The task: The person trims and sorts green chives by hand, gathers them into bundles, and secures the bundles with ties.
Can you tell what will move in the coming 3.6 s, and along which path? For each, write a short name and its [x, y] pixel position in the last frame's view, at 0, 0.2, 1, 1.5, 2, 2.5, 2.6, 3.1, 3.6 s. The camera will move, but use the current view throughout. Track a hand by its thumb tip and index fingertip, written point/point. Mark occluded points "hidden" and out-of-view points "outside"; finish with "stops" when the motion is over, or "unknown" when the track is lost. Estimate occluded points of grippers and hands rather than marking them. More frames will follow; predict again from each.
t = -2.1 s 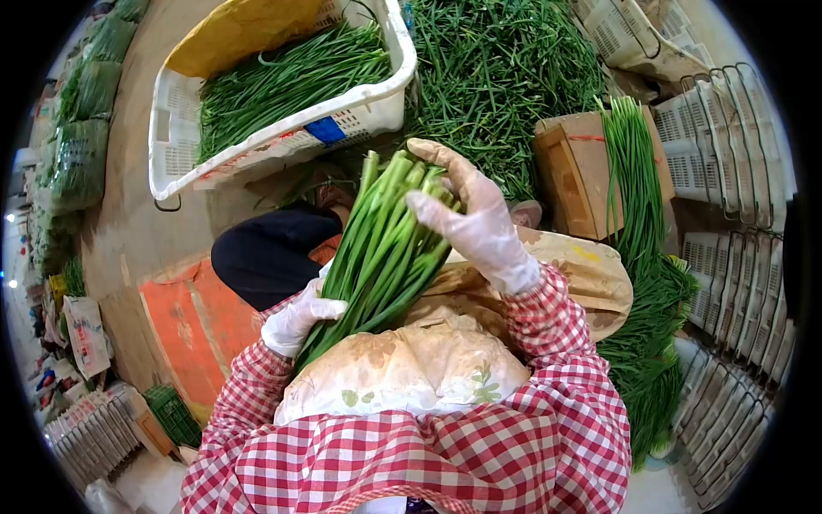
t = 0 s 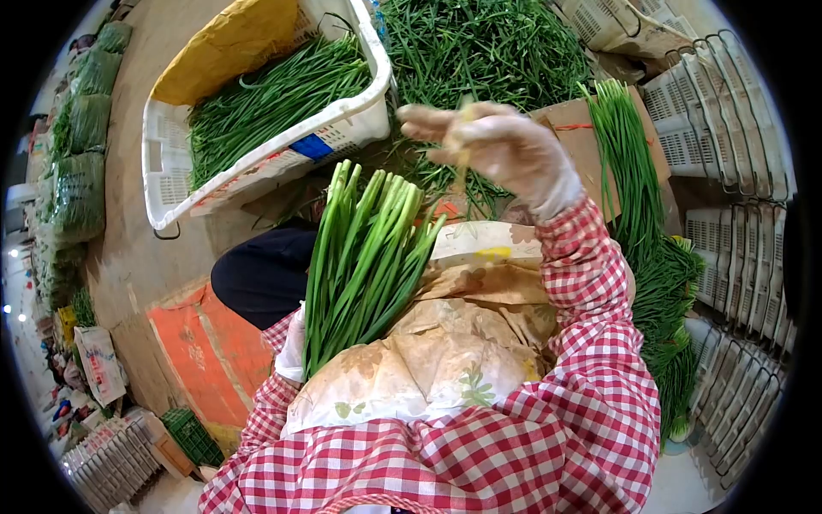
bunch of green chives: [363, 263] [358, 264] [358, 264] [324, 263] [327, 264] [327, 243] [343, 226] [440, 145] [533, 231]
left hand: [305, 304]/[328, 299] [301, 304]/[328, 294] [285, 305]/[319, 291] [261, 307]/[296, 283] [259, 315]/[298, 288] [305, 297]/[323, 264] [347, 264]/[340, 223] [478, 276]/[429, 185] [406, 258]/[417, 252]
right hand: [474, 125]/[460, 144] [471, 134]/[490, 133] [403, 162]/[403, 157] [432, 218]/[433, 241] [401, 232]/[398, 212] [390, 288]/[384, 247] [360, 288]/[352, 241] [456, 154]/[423, 155] [555, 228]/[507, 240]

